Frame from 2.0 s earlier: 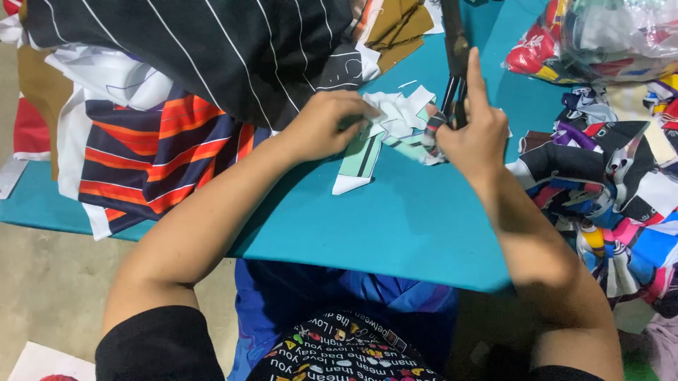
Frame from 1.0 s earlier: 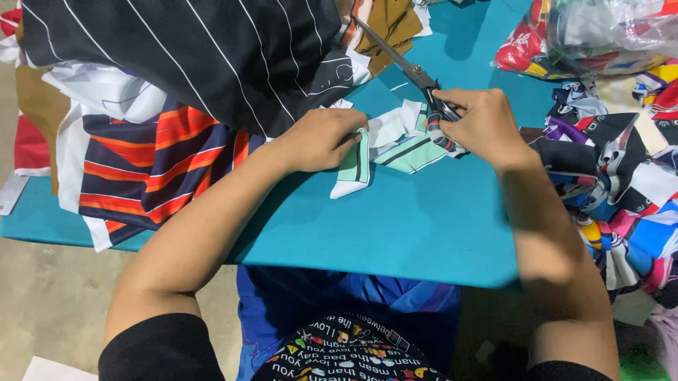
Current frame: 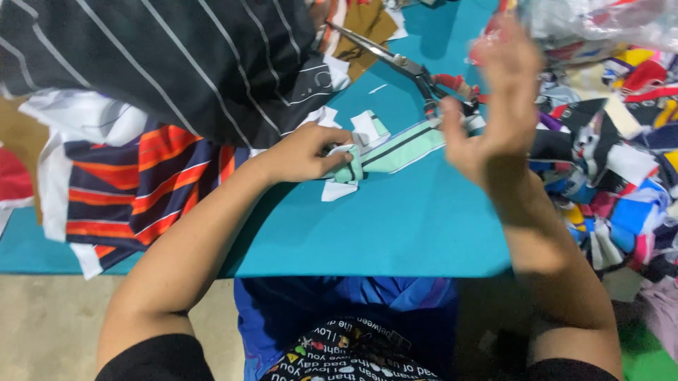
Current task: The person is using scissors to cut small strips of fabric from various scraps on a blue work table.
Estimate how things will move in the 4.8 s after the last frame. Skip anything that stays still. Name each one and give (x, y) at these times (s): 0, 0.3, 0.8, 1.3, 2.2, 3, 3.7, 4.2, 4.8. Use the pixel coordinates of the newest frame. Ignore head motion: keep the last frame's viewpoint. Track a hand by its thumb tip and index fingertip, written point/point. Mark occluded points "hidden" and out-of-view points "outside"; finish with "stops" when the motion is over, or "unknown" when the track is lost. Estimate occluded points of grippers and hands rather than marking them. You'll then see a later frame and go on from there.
mint green and white fabric strip with black stripe: (373, 153) (374, 156) (356, 154) (370, 132) (357, 138) (339, 156) (323, 134) (379, 79) (384, 98)
left hand: (351, 157)/(356, 157) (354, 161)/(353, 160) (352, 132)/(354, 125) (350, 139)/(356, 126) (347, 142)/(353, 128) (322, 108)/(330, 90) (274, 69)/(279, 62) (305, 105)/(315, 69) (356, 153)/(352, 160)
right hand: (451, 88)/(478, 45) (435, 123)/(431, 69) (368, 148)/(363, 144) (428, 84)/(443, 26) (391, 105)/(369, 100) (332, 125)/(339, 69) (336, 172)/(328, 176) (424, 106)/(404, 70) (395, 113)/(371, 83)

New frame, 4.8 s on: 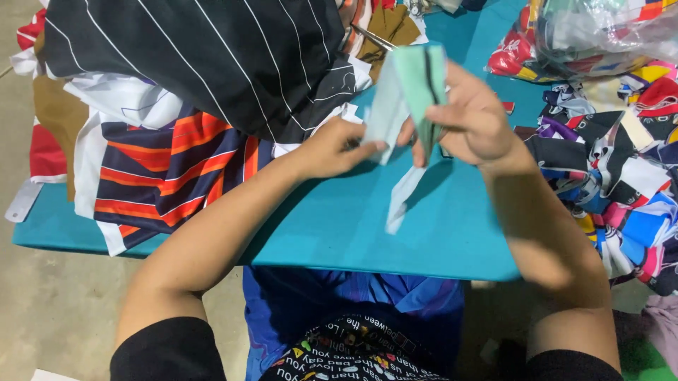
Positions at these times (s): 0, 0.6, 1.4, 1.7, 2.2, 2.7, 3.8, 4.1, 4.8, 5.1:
mint green and white fabric strip with black stripe: (413, 95) (379, 126) (377, 134) (371, 131) (365, 111) (372, 123) (375, 135) (372, 134) (378, 137) (377, 137)
left hand: (380, 148)/(375, 154) (347, 100)/(355, 94) (365, 115)/(378, 118) (359, 106)/(375, 114) (340, 82)/(360, 99) (334, 85)/(338, 65) (347, 113)/(361, 102) (345, 116)/(356, 108) (371, 130)/(380, 118) (370, 124)/(376, 122)
right hand: (425, 108)/(403, 79) (390, 137)/(369, 121) (373, 146)/(380, 157) (373, 139)/(373, 161) (383, 135)/(384, 142) (396, 129)/(394, 131) (384, 143)/(381, 123) (390, 137)/(387, 125) (390, 130)/(385, 128) (392, 129)/(386, 128)

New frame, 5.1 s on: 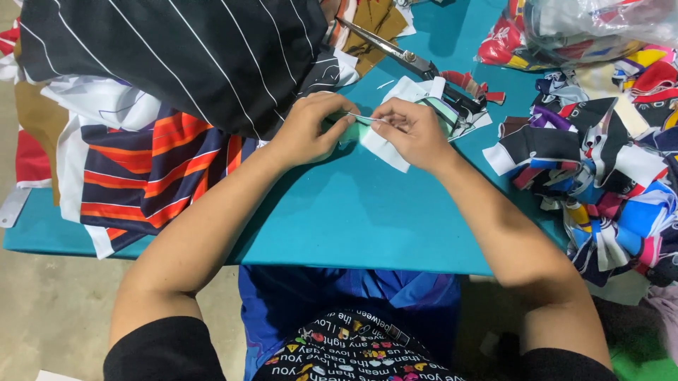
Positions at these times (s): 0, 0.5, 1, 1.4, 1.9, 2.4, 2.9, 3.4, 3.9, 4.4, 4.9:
mint green and white fabric strip with black stripe: (362, 130) (359, 127) (368, 112) (365, 107) (372, 111) (386, 112) stops
left hand: (354, 117)/(361, 115) (346, 99)/(349, 104) (365, 129)/(364, 74) (358, 115)/(366, 74) (315, 80)/(310, 45) (347, 131)/(377, 125) (343, 124)/(368, 123) (340, 121)/(363, 119) (338, 126)/(363, 124) stops
right hand: (378, 122)/(372, 121) (376, 122)/(370, 121) (387, 108)/(393, 62) (369, 125)/(370, 82) (428, 85)/(430, 73) (449, 92)/(453, 76) (410, 93)/(417, 93) (430, 92)/(442, 66) (442, 96)/(450, 64) (441, 99)/(443, 67) (440, 107)/(438, 63)

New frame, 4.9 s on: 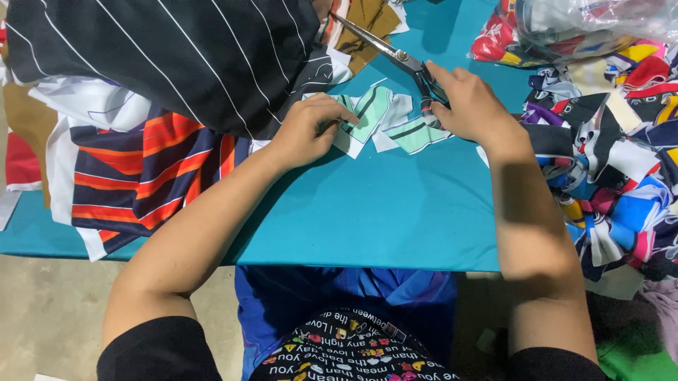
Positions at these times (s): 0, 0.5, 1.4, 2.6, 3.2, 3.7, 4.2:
large black-handled tailor scissors: (411, 64) (411, 79) (469, 15) (387, 5) (407, 14) (483, 45) (473, 49)
mint green and white fabric strip with black stripe: (379, 114) (380, 115) (378, 118) (370, 103) (368, 96) (394, 112) (383, 89)
left hand: (332, 127)/(357, 124) (331, 125)/(357, 124) (328, 124)/(357, 123) (326, 129)/(362, 126) (327, 132)/(359, 129) (367, 94)/(389, 100) (426, 24)/outside
right hand: (434, 106)/(431, 62) (421, 126)/(428, 69) (435, 51)/(510, 18) (375, 34)/outside (376, 61)/(422, 9) (443, 83)/(488, 48) (438, 85)/(477, 47)

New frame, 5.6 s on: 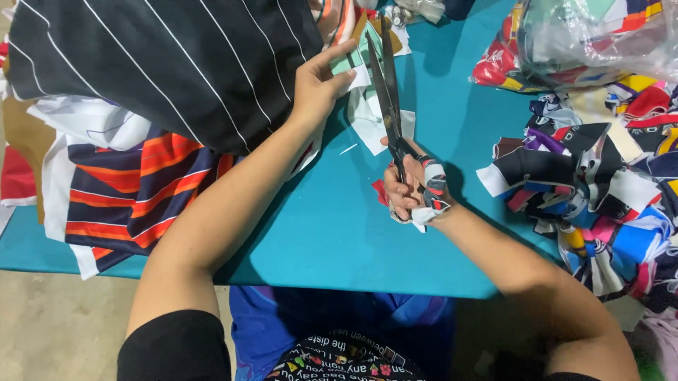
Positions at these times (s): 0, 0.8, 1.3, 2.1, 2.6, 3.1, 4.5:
large black-handled tailor scissors: (393, 129) (382, 133) stops
mint green and white fabric strip with black stripe: (364, 80) (370, 80) (359, 72) (356, 70) (355, 72) (359, 71) (361, 73)
left hand: (354, 71)/(355, 44) (349, 60)/(355, 45) (349, 63)/(349, 37) (357, 78)/(350, 29) (357, 83)/(350, 24) (360, 88)/(354, 25) (364, 78)/(360, 38)
right hand: (406, 162)/(380, 140) (393, 168)/(374, 146) (388, 174)/(370, 149) (383, 172)/(373, 148) (383, 173)/(372, 152) (390, 176)/(373, 150) (382, 173)/(375, 154)

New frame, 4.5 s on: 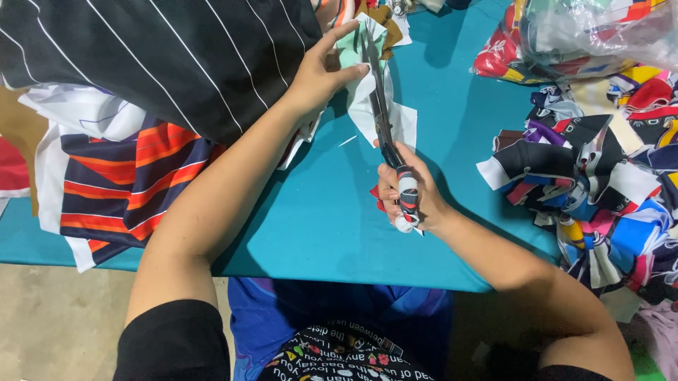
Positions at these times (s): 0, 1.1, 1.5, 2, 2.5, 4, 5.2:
left hand: (363, 69)/(359, 27) (337, 44)/(337, 45) (357, 64)/(356, 33) (359, 72)/(349, 25) (362, 79)/(352, 24) (360, 66)/(358, 38) (356, 61)/(350, 22)

